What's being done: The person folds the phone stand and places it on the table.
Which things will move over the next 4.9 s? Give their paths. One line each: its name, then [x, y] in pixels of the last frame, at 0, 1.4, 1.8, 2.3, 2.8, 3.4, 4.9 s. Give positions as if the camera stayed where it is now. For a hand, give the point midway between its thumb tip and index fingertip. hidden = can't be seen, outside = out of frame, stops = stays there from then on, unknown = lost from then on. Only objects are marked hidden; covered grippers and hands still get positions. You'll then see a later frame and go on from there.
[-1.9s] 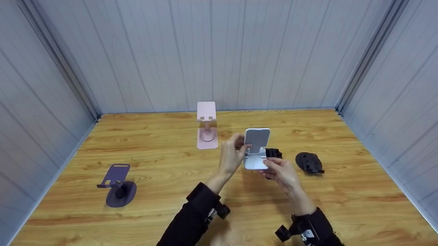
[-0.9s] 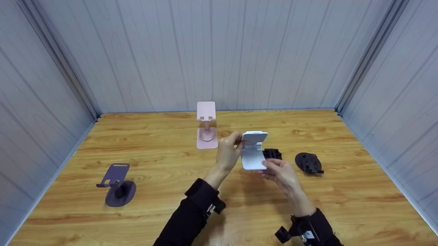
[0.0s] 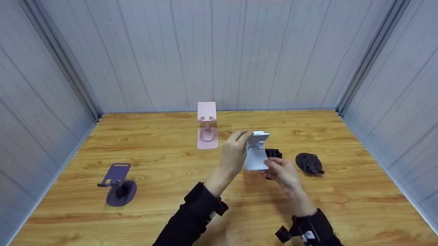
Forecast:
white folding phone stand: [257, 150] [260, 152] [260, 152] [260, 152] [261, 151] [260, 150] [247, 156]
left hand: [247, 134] [252, 158] [252, 159] [251, 160] [254, 155] [250, 152] [238, 161]
right hand: [262, 159] [268, 159] [268, 156] [267, 155] [270, 155] [268, 156] [273, 152]

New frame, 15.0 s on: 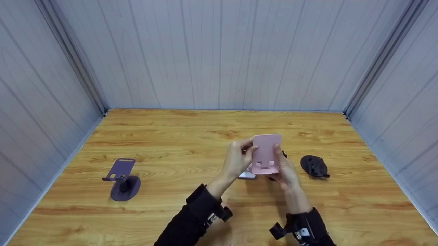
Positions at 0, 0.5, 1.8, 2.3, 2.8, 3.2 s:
pink phone stand: [266, 154] [264, 153] [260, 159] [259, 159] [257, 157] [270, 163]
left hand: [257, 144] [254, 144] [249, 148] [247, 146] [245, 148] [221, 143]
right hand: [270, 147] [268, 149] [266, 155] [265, 155] [262, 153] [274, 158]

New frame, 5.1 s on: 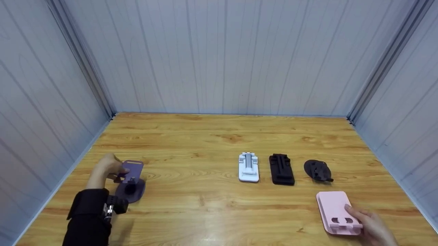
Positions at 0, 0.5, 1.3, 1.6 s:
purple phone stand with round base: [130, 180] [150, 168] [189, 164] [201, 163]
left hand: [125, 169] [143, 155] [184, 152] [195, 152]

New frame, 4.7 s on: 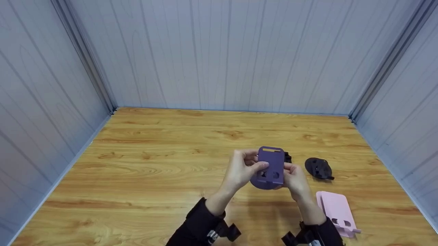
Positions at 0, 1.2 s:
purple phone stand with round base: [269, 168] [272, 177]
left hand: [265, 159] [266, 170]

